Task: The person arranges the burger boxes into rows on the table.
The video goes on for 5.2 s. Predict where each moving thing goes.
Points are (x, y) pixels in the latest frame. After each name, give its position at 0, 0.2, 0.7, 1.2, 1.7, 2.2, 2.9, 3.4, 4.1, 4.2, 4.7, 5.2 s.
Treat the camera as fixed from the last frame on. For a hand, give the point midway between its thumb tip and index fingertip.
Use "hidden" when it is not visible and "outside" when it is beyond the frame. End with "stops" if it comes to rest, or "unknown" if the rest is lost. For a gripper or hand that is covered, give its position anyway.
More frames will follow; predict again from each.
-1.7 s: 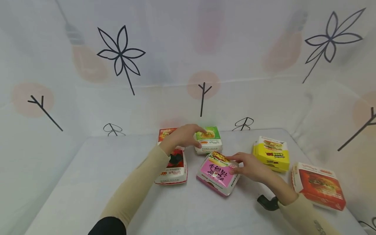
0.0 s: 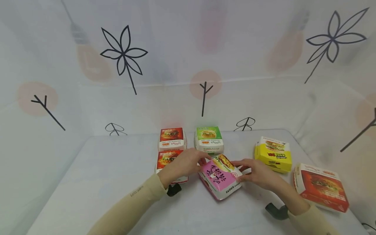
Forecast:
pink burger box: (221, 176) (221, 177) (222, 178) (222, 177) (220, 175) (219, 173) (220, 175) (219, 174) (217, 168) stops
left hand: (213, 166) (214, 168) (218, 173) (221, 176) (219, 173) (214, 168) (213, 168) (220, 175) (218, 174) stops
right hand: (238, 173) (238, 171) (234, 174) (235, 173) (233, 173) (235, 174) (241, 174) (233, 176) (232, 170) (232, 170) (231, 169) (244, 160)

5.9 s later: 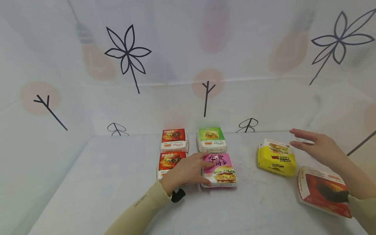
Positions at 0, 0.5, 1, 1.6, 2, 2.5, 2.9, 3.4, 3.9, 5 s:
yellow burger box: (277, 157) (277, 157) (276, 157) (272, 155) (261, 150) (252, 144) stops
left hand: (219, 176) (219, 175) (219, 175) (219, 175) (219, 172) (222, 160) (240, 141) (248, 141) (251, 143) (249, 139)
right hand: (297, 138) (298, 145) (294, 150) (286, 150) (277, 145) (267, 137) (263, 135) (262, 137) (267, 141) (264, 140)

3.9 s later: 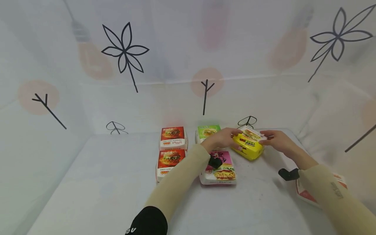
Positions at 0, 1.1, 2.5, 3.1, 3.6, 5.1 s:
red and white burger box: (321, 188) (321, 188) (321, 188) (321, 188) (321, 188) (268, 170)
right hand: (265, 138) (263, 138) (258, 136) (284, 134) (335, 168) (274, 166)

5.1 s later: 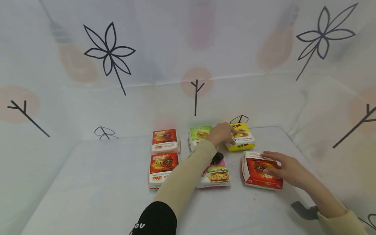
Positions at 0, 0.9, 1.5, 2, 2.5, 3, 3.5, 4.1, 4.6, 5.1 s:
left hand: (243, 139) (260, 171) (258, 170) (256, 167) (260, 168) (266, 171) (262, 169) (254, 165) (253, 161) (255, 161)
right hand: (268, 165) (265, 162) (273, 163) (275, 164) (269, 165) (271, 165) (275, 165) (274, 168) (273, 174) (267, 173)

